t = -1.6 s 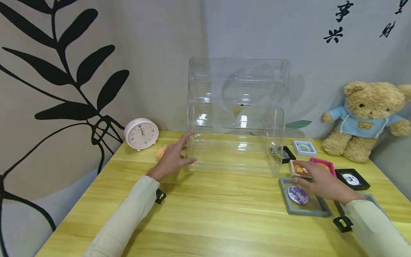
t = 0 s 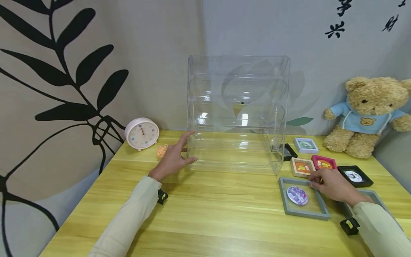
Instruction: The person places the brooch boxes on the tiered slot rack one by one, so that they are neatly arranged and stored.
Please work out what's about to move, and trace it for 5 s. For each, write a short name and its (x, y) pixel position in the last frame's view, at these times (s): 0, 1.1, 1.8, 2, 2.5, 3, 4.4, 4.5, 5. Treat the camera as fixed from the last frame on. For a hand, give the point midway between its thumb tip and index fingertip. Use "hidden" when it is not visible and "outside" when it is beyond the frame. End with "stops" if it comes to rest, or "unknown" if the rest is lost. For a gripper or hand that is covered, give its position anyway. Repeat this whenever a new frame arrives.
gray box with purple and white brooch: (304, 197) (293, 192) (273, 163) (269, 152) (259, 113) (242, 72) (222, 56) (222, 57) (219, 57)
right hand: (304, 183) (295, 170) (281, 145) (278, 134) (271, 96) (254, 54) (229, 43) stops

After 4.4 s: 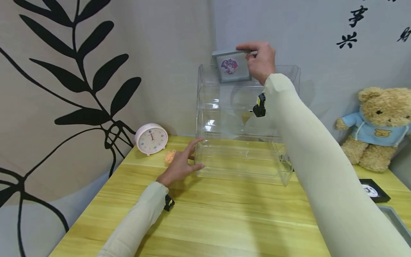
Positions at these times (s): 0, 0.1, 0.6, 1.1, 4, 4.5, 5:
gray box with purple and white brooch: (232, 66) (232, 66) (229, 66) (223, 67) stops
gray box with purple and yellow brooch: (393, 223) (393, 223) (393, 223) (393, 223) hidden hidden (352, 188)

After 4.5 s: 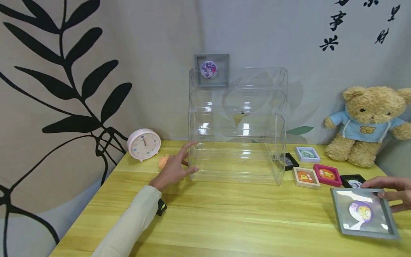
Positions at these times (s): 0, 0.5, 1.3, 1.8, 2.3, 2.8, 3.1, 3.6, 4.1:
gray box with purple and yellow brooch: hidden (339, 184) (290, 138) (280, 117) (268, 84) (256, 59) (257, 63) (257, 70) (261, 70)

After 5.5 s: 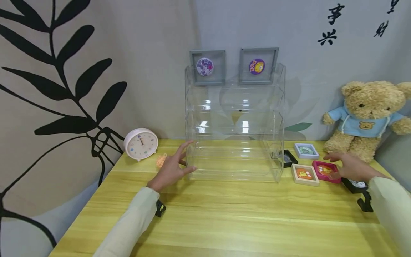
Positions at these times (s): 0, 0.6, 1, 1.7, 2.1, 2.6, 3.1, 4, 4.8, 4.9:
pink brooch box: (327, 171) (329, 171) (332, 162) (323, 145) (303, 140) (276, 120) (251, 98) (219, 97) (201, 98) (201, 98)
right hand: (322, 169) (326, 172) (326, 163) (321, 141) (305, 131) (279, 112) (255, 90) (220, 91) (205, 94) (206, 94)

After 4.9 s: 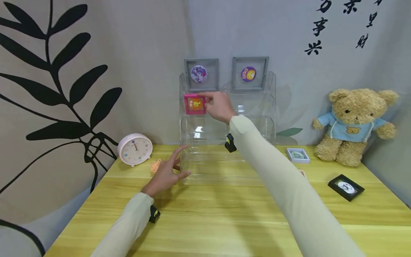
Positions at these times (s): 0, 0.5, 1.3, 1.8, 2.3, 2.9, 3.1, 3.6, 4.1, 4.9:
cream brooch box: (303, 174) (303, 174) (303, 174) (303, 174) (297, 179) (298, 172) (296, 167) (294, 151) (292, 124) (238, 93)
right hand: (199, 100) (241, 119) (292, 160) (291, 171) (293, 172) (295, 161) (296, 157) (297, 142) (295, 115) (241, 88)

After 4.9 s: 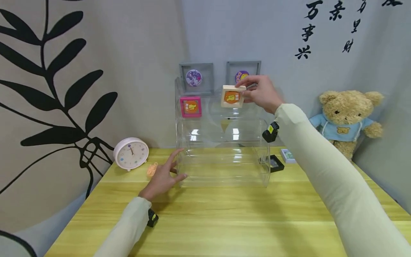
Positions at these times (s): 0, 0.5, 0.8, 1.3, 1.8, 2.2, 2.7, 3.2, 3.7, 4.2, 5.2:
cream brooch box: (232, 96) (223, 103) (222, 105) stops
black box with white brooch: (341, 184) (341, 184) (341, 184) (341, 184) (341, 184) (341, 184) (341, 184) (341, 184) (341, 184) (335, 181) (315, 178)
right hand: (235, 91) (225, 97) (224, 99) (223, 100) (240, 103) (275, 123) (306, 141) (320, 163) unknown

